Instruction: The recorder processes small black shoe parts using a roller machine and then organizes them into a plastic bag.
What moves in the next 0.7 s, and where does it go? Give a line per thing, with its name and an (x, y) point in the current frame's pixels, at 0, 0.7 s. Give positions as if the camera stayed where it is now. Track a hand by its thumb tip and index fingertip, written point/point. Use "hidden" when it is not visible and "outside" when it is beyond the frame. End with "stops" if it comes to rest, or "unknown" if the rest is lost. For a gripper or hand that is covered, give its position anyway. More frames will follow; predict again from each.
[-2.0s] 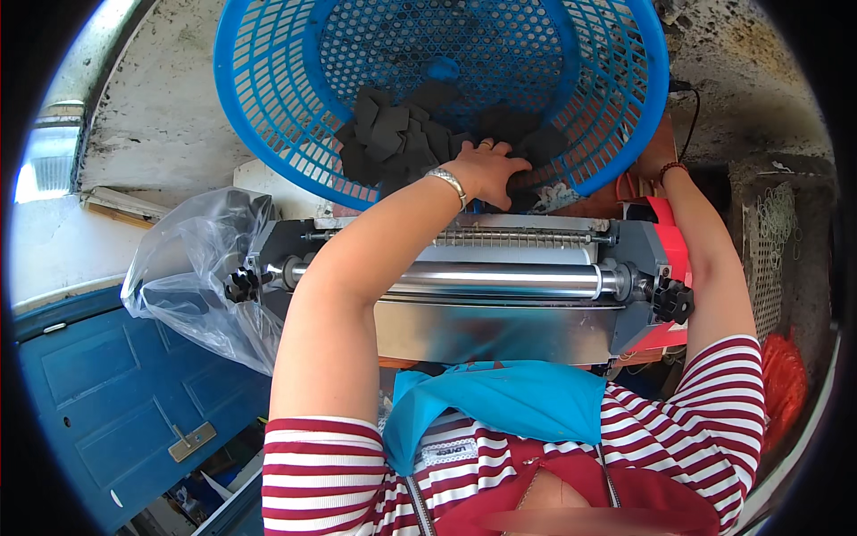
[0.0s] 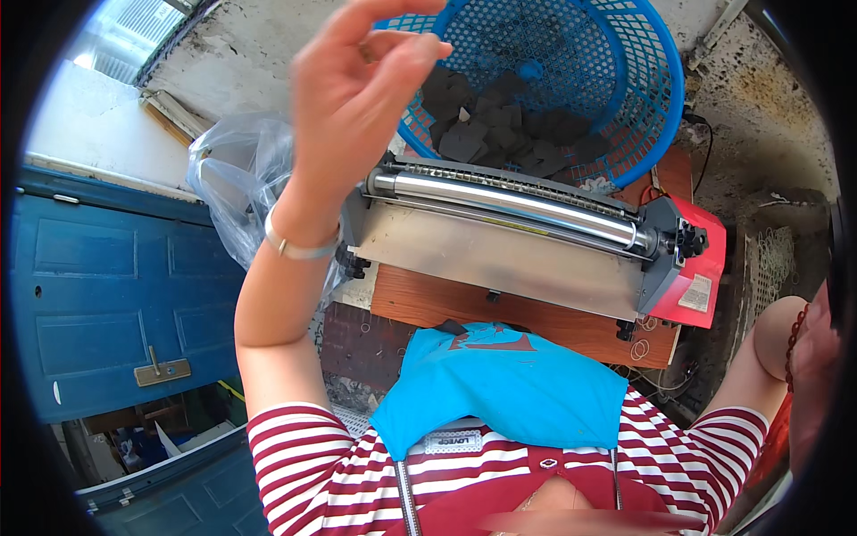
right hand: (826, 321)/(829, 304) (815, 347)/(819, 332)

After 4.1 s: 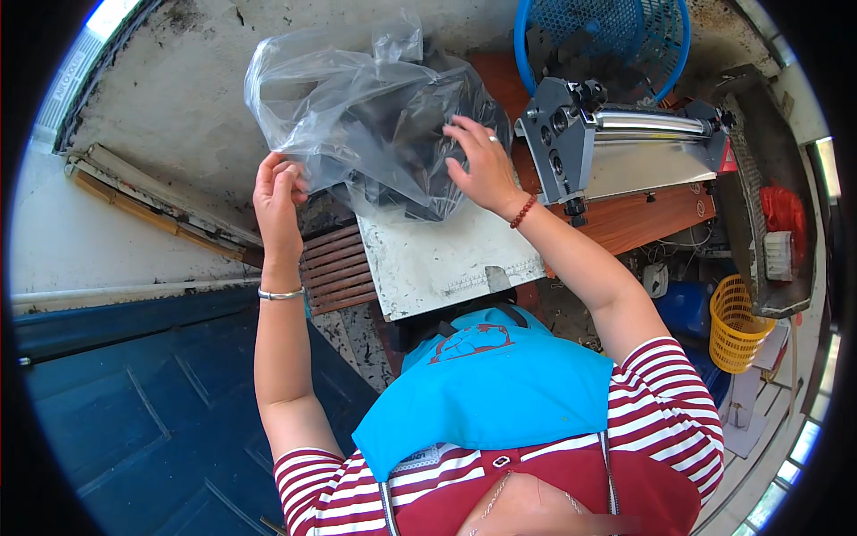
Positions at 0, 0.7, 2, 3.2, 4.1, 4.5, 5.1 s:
clear plastic bag of black parts: (382, 127) (409, 118) (404, 131) (428, 130) (410, 142) (411, 145) (406, 150)
left hand: (293, 169)/(294, 154) (322, 169)/(319, 151) (378, 204)/(367, 173) (430, 186)/(421, 159) (426, 227)/(428, 205) (415, 228)/(415, 227) (415, 236)/(419, 228)
right hand: (451, 165)/(447, 132) (488, 165)/(488, 158) (477, 155)/(488, 157) (479, 208)/(473, 183) (469, 175)/(468, 159) (467, 182)/(467, 162) (456, 171)/(457, 152)

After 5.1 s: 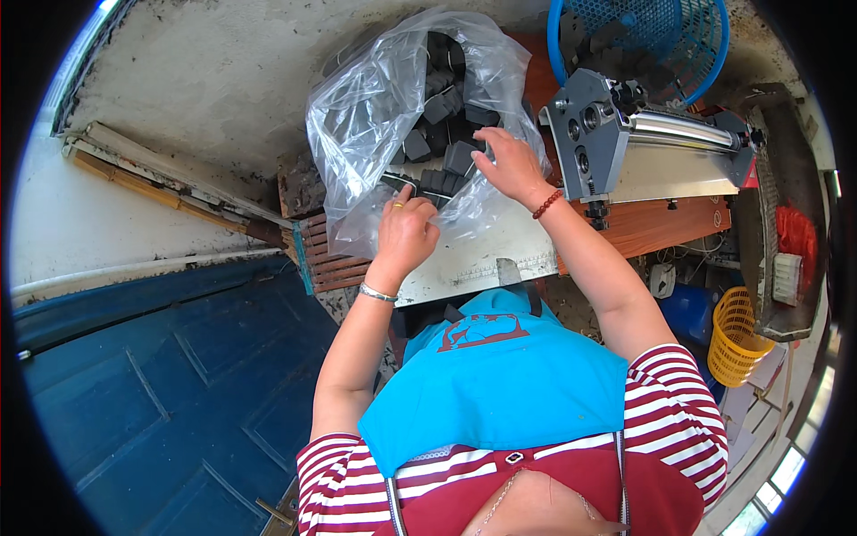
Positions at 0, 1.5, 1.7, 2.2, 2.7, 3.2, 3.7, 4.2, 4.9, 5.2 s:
banded bundle of black parts: (459, 161) (439, 156) (431, 178) (427, 206) (408, 202) (363, 178) (398, 181) (390, 216) (386, 335) (391, 332)
banded bundle of black parts: hidden hidden hidden hidden (449, 98) (446, 93) (465, 94) (451, 195) (431, 307) (428, 313)
left hand: (426, 223)/(430, 215) (445, 208)/(409, 159) (439, 212)/(404, 156) (443, 233)/(412, 170) (413, 211)/(391, 172) (360, 183)/(355, 157) (381, 182)/(400, 161) (346, 218)/(401, 172) (333, 342)/(414, 295) (338, 338)/(419, 292)
right hand: (475, 157)/(476, 137) (453, 181)/(459, 116) (453, 209)/(442, 143) (448, 226)/(432, 166) (450, 155)/(452, 123) (440, 120)/(465, 76) (456, 110)/(480, 82) (450, 213)/(440, 180) (477, 306)/(437, 267) (453, 172)/(443, 138)

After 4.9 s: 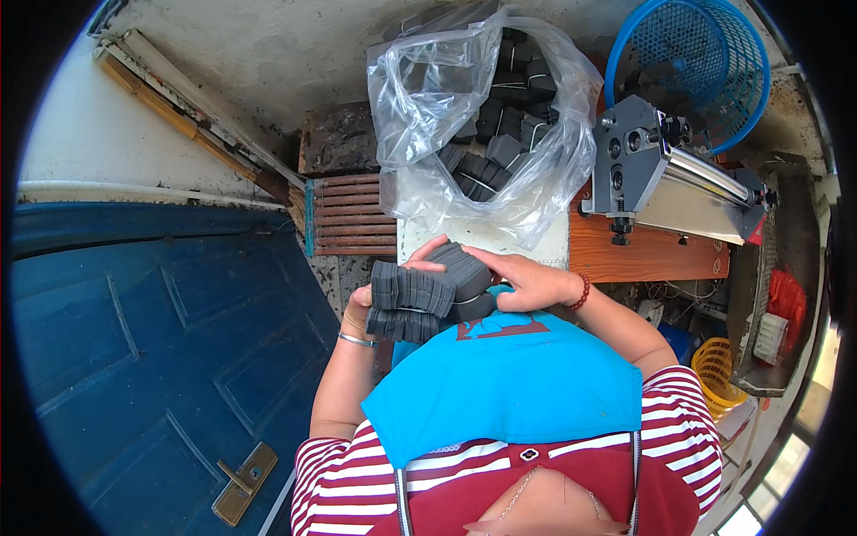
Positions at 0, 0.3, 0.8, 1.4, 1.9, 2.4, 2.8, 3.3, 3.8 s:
banded bundle of black parts: (407, 303) (414, 301) (401, 296) (409, 286) (545, 295) (672, 311) (692, 306) (706, 290) (713, 277)
banded bundle of black parts: (463, 281) (467, 285) (460, 282) (478, 293) (599, 322) (694, 335) (710, 329) (722, 316) (728, 298)
banded bundle of black parts: (505, 151) (503, 146) (507, 132) (519, 232) (642, 298) (714, 286) (721, 261) (715, 252) (740, 261)
left hand: (354, 298)/(443, 268) (362, 295)/(449, 266) (356, 289)/(431, 259) (373, 267)/(448, 251) (546, 274)/(577, 280) (678, 293)/(683, 306) (694, 281)/(704, 301) (710, 267)/(719, 289) (717, 263)/(720, 275)
right hand: (499, 293)/(465, 247) (494, 161)/(492, 127) (505, 144)/(517, 109) (559, 212)/(538, 186) (656, 296)/(655, 272) (723, 286)/(721, 285) (731, 261)/(725, 259) (721, 256)/(720, 259) (729, 293)/(726, 278)

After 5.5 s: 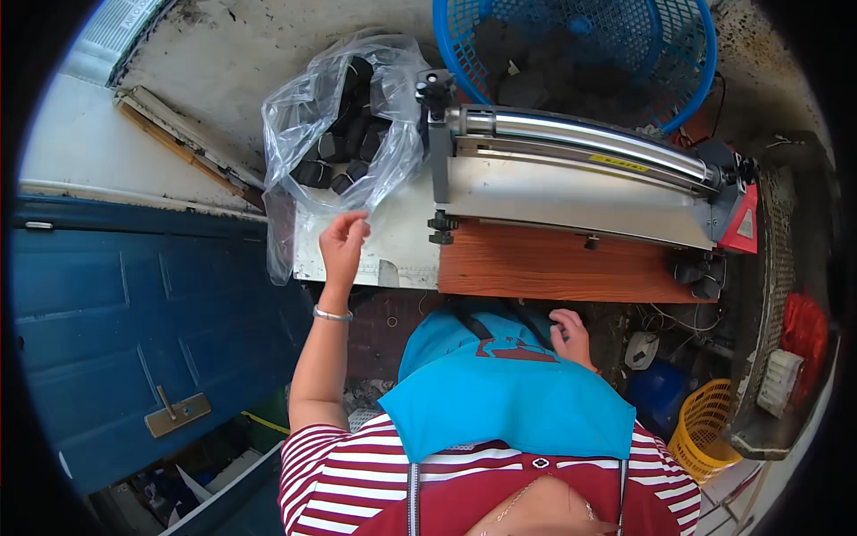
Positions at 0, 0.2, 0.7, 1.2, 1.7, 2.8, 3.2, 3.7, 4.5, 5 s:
banded bundle of black parts: (313, 173) (315, 163) (323, 148) (354, 233) (395, 275) (493, 309) (655, 330) (767, 313) (784, 295) (783, 291)
banded bundle of black parts: hidden hidden (306, 185) (306, 185) (315, 185) (286, 195) (447, 252) (736, 334) (741, 328) (771, 309)
left hand: (370, 228)/(374, 222) (340, 171)/(332, 148) (325, 161)/(311, 136) (349, 253)/(357, 218) (323, 190)/(314, 165) (285, 203)/(274, 163) (426, 295)/(418, 179) (722, 360)/(708, 289) (728, 347)/(722, 303) (738, 342)/(740, 301)
right hand: (566, 326)/(566, 313) (548, 336)/(549, 326) (550, 356)/(551, 346) (373, 283)/(395, 221) (399, 295)/(417, 257) (492, 317)/(506, 296) (658, 339)/(651, 327) (770, 312)/(765, 315) (783, 300)/(782, 303) (761, 319)/(765, 284)

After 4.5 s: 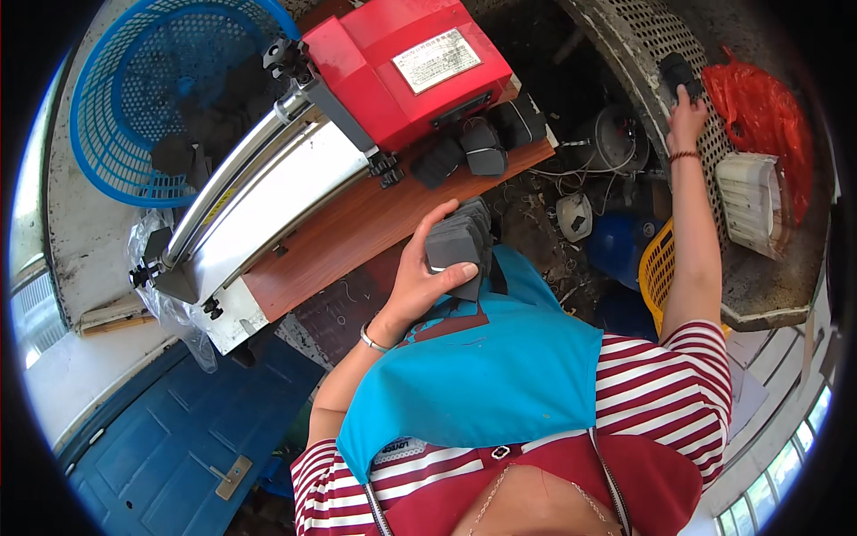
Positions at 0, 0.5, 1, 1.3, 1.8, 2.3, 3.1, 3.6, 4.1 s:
banded bundle of black parts: (459, 245) (564, 152) (621, 14) (619, 14) (607, 34) hidden hidden hidden hidden
left hand: (475, 271)/(455, 203) (523, 239)/(508, 168) (430, 278)/(436, 261) (404, 302)/(410, 288) (214, 346)/(213, 335) (209, 282)/(205, 272) (201, 281)/(194, 256) (207, 279)/(195, 248) (215, 280)/(204, 252)
right hand: (676, 87)/(683, 90) (568, 172)/(567, 102) (613, 28)/outside (616, 31)/(631, 4) (558, 178)/(562, 157) (379, 349)/(382, 335) (385, 350)/(392, 336) (375, 352)/(381, 337) (365, 350)/(370, 337)

